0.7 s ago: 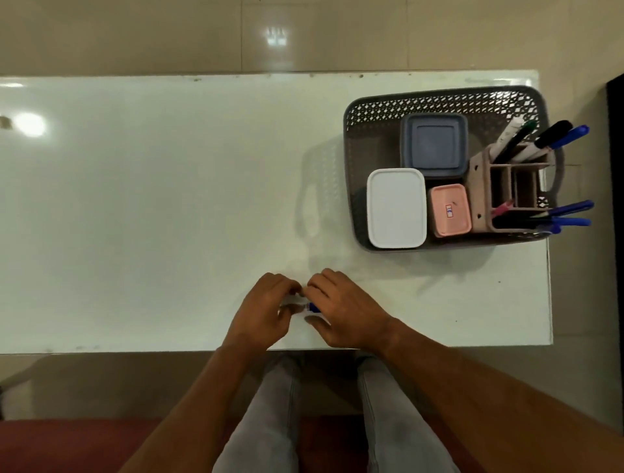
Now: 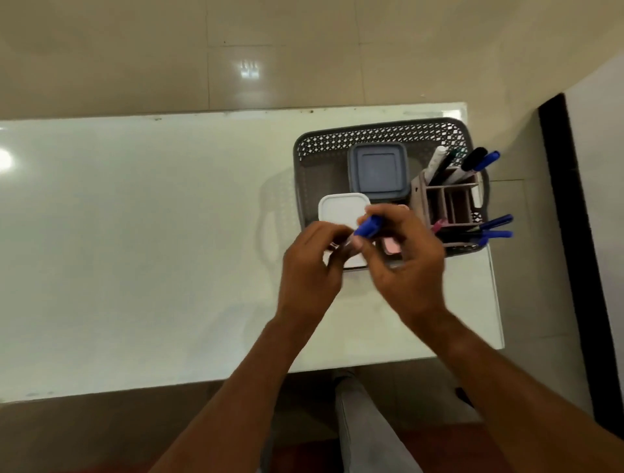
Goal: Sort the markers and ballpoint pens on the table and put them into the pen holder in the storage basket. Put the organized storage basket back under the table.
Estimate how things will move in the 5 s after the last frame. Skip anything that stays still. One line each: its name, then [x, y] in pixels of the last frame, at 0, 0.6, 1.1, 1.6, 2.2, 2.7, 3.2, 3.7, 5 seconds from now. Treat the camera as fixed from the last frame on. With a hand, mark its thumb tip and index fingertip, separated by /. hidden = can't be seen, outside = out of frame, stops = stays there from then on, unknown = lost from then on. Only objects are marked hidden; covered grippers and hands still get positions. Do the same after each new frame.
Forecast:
white marker with blue cap: [352, 241] [480, 190] [452, 189] [449, 190] [449, 190] [448, 189] [491, 183] outside outside
gray perforated storage basket with contents: [388, 192] [388, 192] [388, 192] [388, 192] [390, 191] [389, 193] [416, 190] [481, 120] outside
left hand: [349, 243]/[345, 236] [463, 183]/[475, 170] [443, 195]/[455, 175] [393, 170]/[394, 154] [304, 183]/[284, 173] [312, 200]/[308, 178] [320, 181]/[316, 157] [316, 99]/[323, 64] outside
right hand: [359, 238]/[372, 207] [499, 184]/[506, 161] [479, 184]/[478, 164] [527, 155]/[525, 149] [485, 174]/[473, 166] [475, 180]/[459, 172] [518, 172]/[496, 160] outside/[616, 78] outside

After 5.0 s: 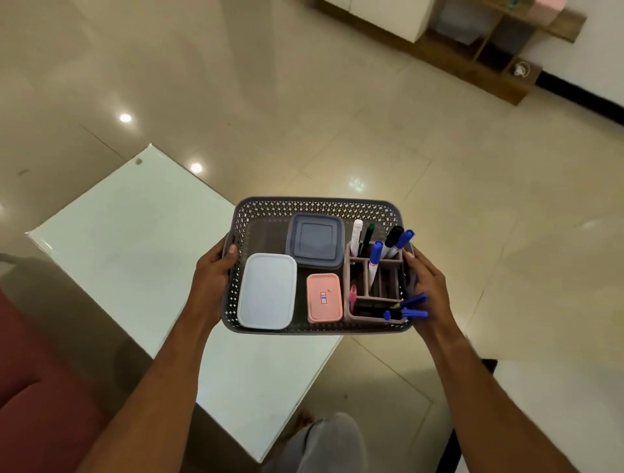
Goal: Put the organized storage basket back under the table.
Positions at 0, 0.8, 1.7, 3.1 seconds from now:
white marker with blue cap: [373, 264] [393, 141] [308, 81] [291, 156]
gray perforated storage basket with contents: [318, 266] [339, 189] [285, 163] [304, 208]
left hand: [236, 249]/[245, 234] [274, 191]/[273, 181] [278, 187]/[266, 172] [357, 223]/[347, 227]
right hand: [407, 254]/[397, 237] [408, 131]/[394, 127] [299, 78]/[282, 78] [278, 148]/[272, 159]

